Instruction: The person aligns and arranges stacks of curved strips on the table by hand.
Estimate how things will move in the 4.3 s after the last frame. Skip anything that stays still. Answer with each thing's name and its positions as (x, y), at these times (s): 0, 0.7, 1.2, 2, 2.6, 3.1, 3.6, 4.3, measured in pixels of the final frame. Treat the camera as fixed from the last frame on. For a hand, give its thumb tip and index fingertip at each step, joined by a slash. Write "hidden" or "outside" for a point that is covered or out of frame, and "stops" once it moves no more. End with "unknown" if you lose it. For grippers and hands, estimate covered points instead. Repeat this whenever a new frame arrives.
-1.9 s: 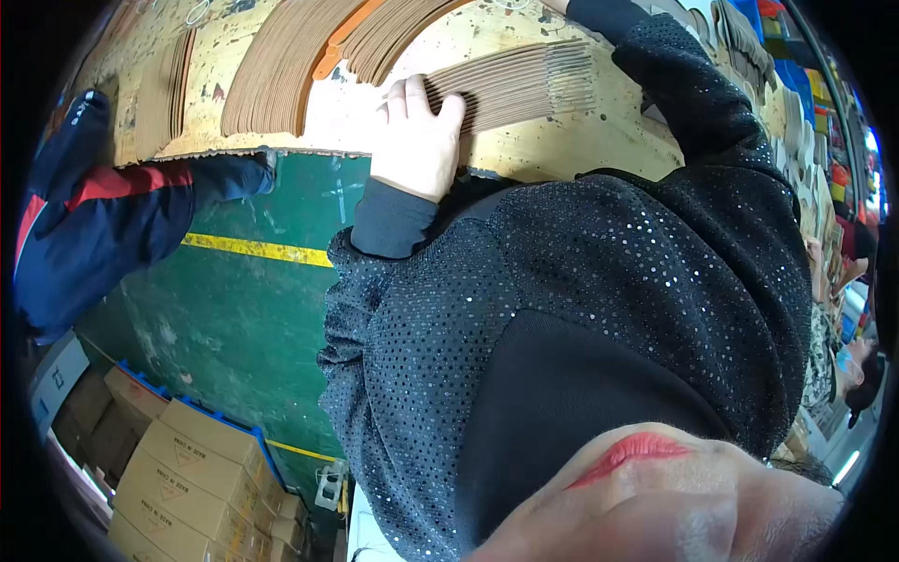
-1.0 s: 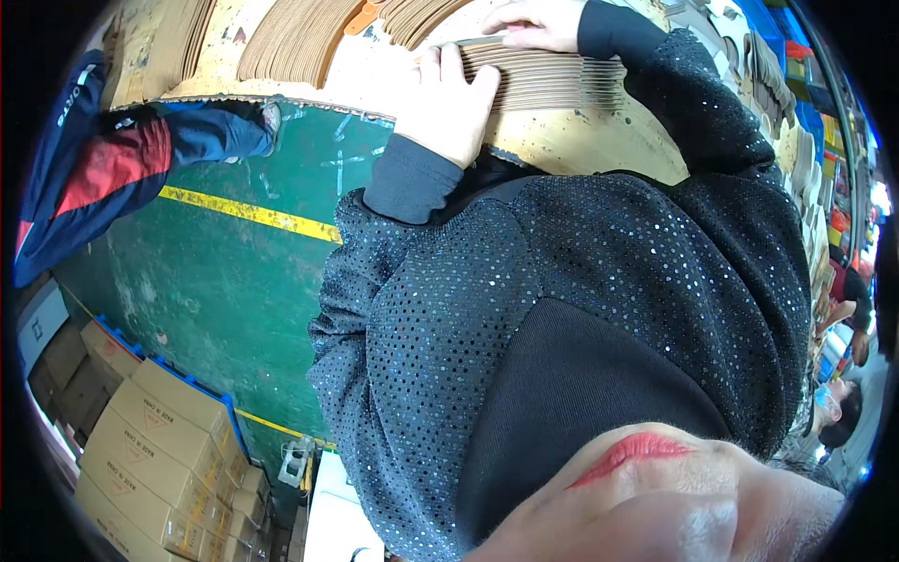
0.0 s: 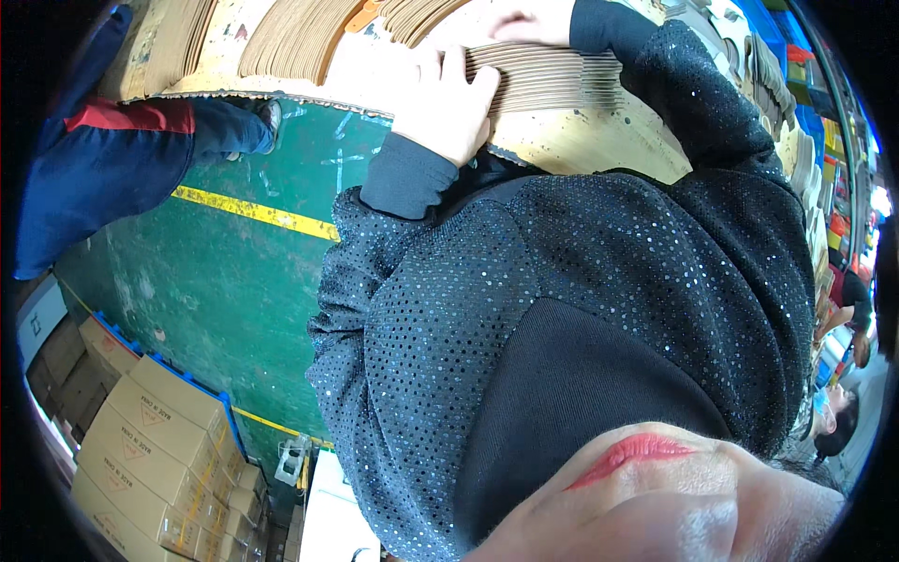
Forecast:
curved brown strip: hidden hidden (460, 23) (493, 40) (493, 43) (489, 43) (488, 44) (483, 51)
right hand: (501, 30)/(492, 26) outside (501, 0)/outside (506, 32)/(462, 38) (497, 35)/(476, 35) (489, 34)/(477, 36) (484, 37)/(464, 35) (480, 46)/(464, 42)

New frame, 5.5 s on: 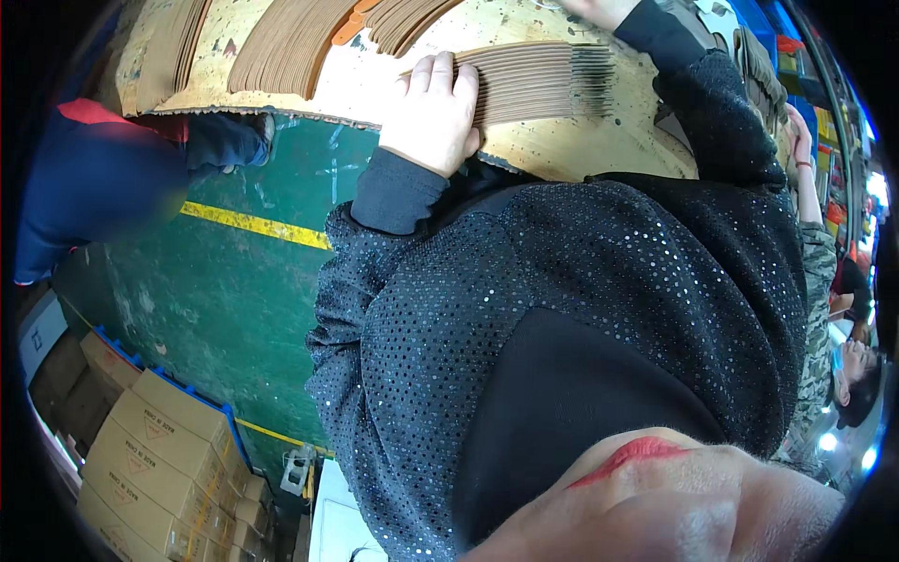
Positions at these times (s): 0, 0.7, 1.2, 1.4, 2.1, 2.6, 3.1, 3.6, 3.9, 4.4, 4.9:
right hand: outside (511, 48)/(493, 46) (505, 45)/(488, 44) (482, 6)/outside (496, 33)/(458, 39) (476, 39)/(448, 46) (510, 38)/(501, 32) outside outside outside (514, 32)/(497, 26)

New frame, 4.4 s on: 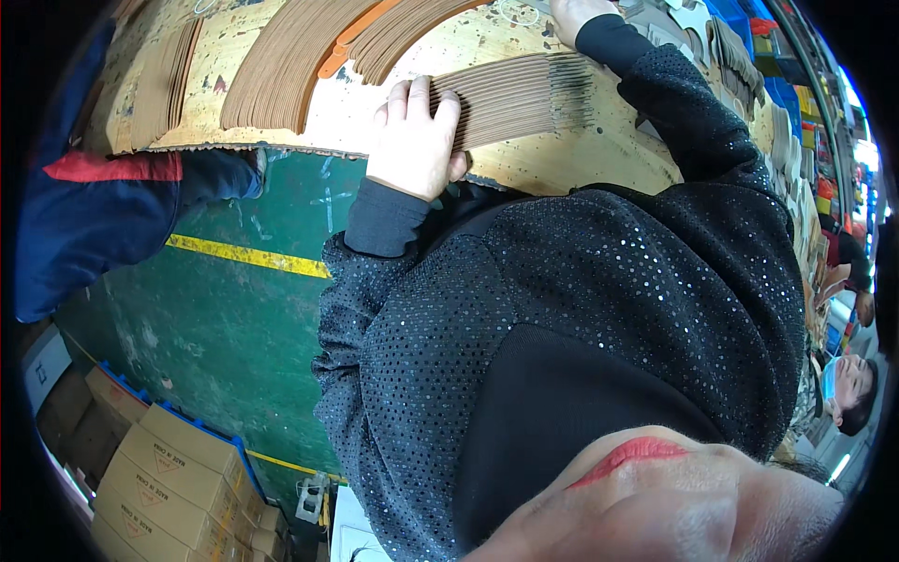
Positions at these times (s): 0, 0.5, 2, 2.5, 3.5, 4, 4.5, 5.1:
right hand: (552, 13)/(561, 6) (497, 50)/(480, 46) (457, 14)/(450, 3) (459, 12)/(467, 6) (462, 63)/(440, 65) (451, 64)/(438, 64) (445, 65)/(438, 61) (444, 53)/(437, 51)

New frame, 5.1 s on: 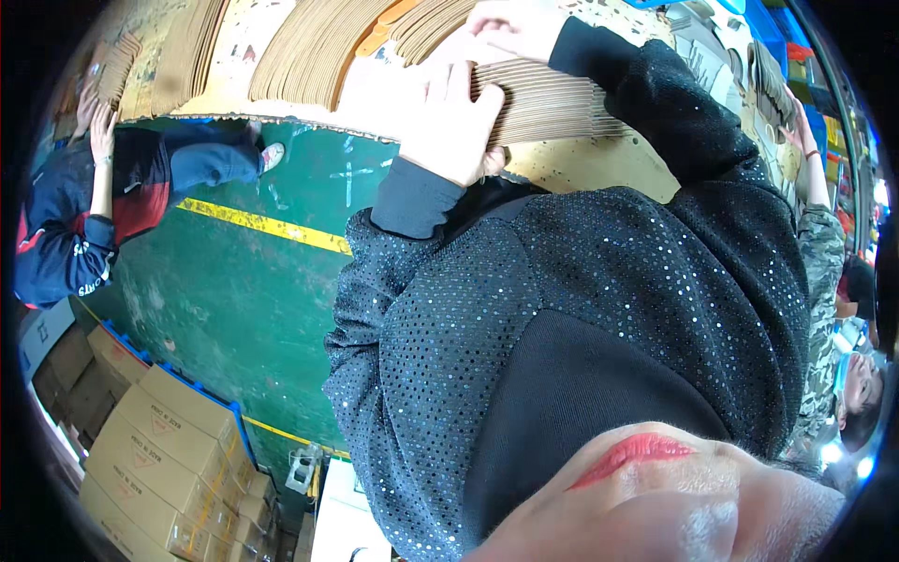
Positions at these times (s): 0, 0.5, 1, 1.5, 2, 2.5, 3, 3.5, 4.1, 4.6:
curved brown strip: hidden hidden hidden hidden hidden hidden (462, 28) (504, 56) hidden hidden
left hand: (494, 146)/(492, 92) (487, 144)/(491, 84) (476, 146)/(475, 89) (485, 144)/(487, 87) (497, 146)/(496, 86) (500, 144)/(496, 84) (499, 145)/(498, 86) (497, 142)/(497, 90) (493, 148)/(495, 92) (484, 149)/(486, 94)
right hand: (488, 43)/(480, 39) outside outside unknown

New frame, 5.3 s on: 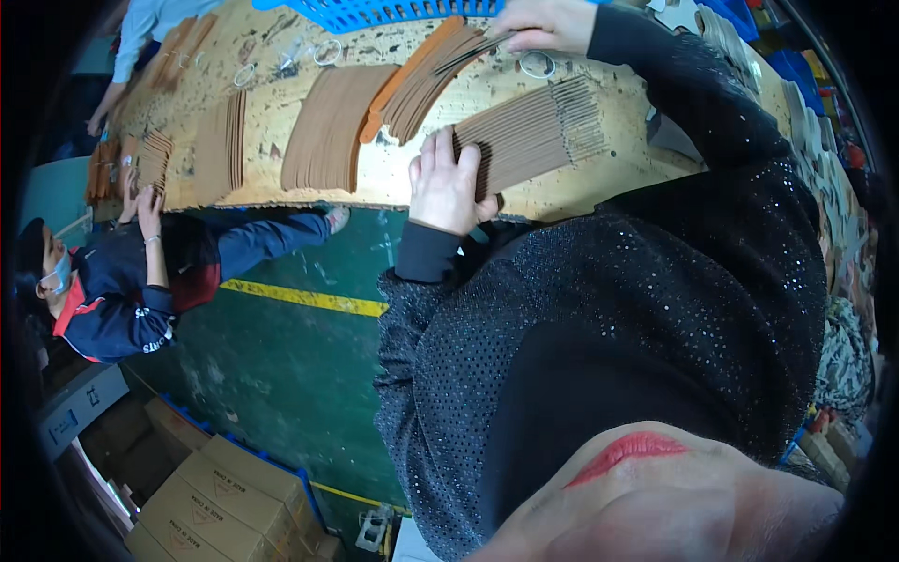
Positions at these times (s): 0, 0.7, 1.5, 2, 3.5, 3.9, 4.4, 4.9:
bunch of thin gray strips: (478, 51) (527, 49) hidden hidden hidden hidden hidden hidden
curved brown strip: hidden hidden hidden hidden hidden (438, 104) (473, 106) (476, 113)
right hand: (512, 46)/(492, 33) (544, 30)/(542, 25) (508, 96)/(498, 95) (510, 107)/(500, 105) (471, 62)/(475, 58) (467, 71)/(470, 66) (494, 92)/(478, 97) (484, 101)/(462, 110)

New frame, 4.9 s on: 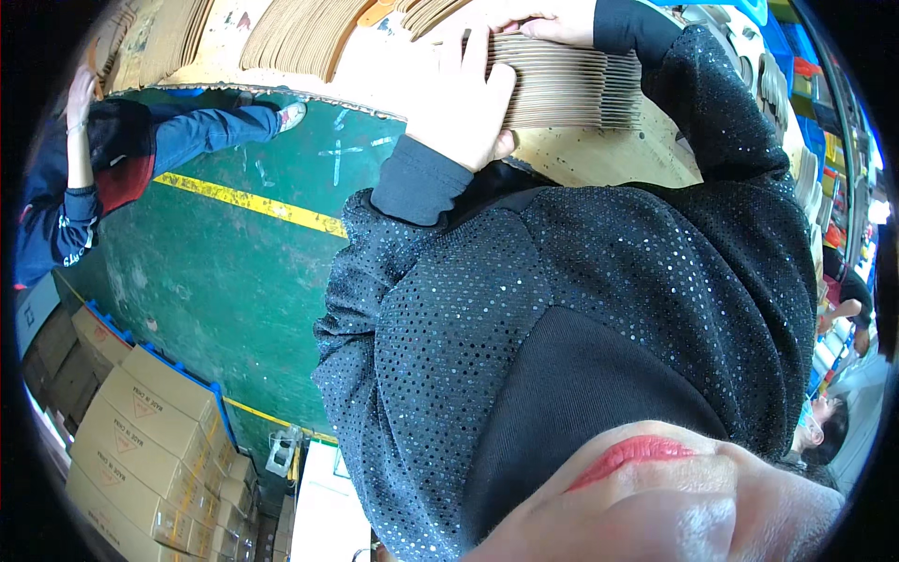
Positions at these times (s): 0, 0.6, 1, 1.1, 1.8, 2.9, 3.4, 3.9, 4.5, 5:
curved brown strip: hidden hidden hidden hidden (449, 14) (503, 27) (508, 32) (506, 32) (506, 35) hidden
right hand: (521, 26)/(490, 27) outside outside outside (527, 30)/(518, 28) (533, 17)/(510, 15) (528, 30)/(499, 29) (511, 28)/(494, 25) (510, 32)/(482, 28) outside

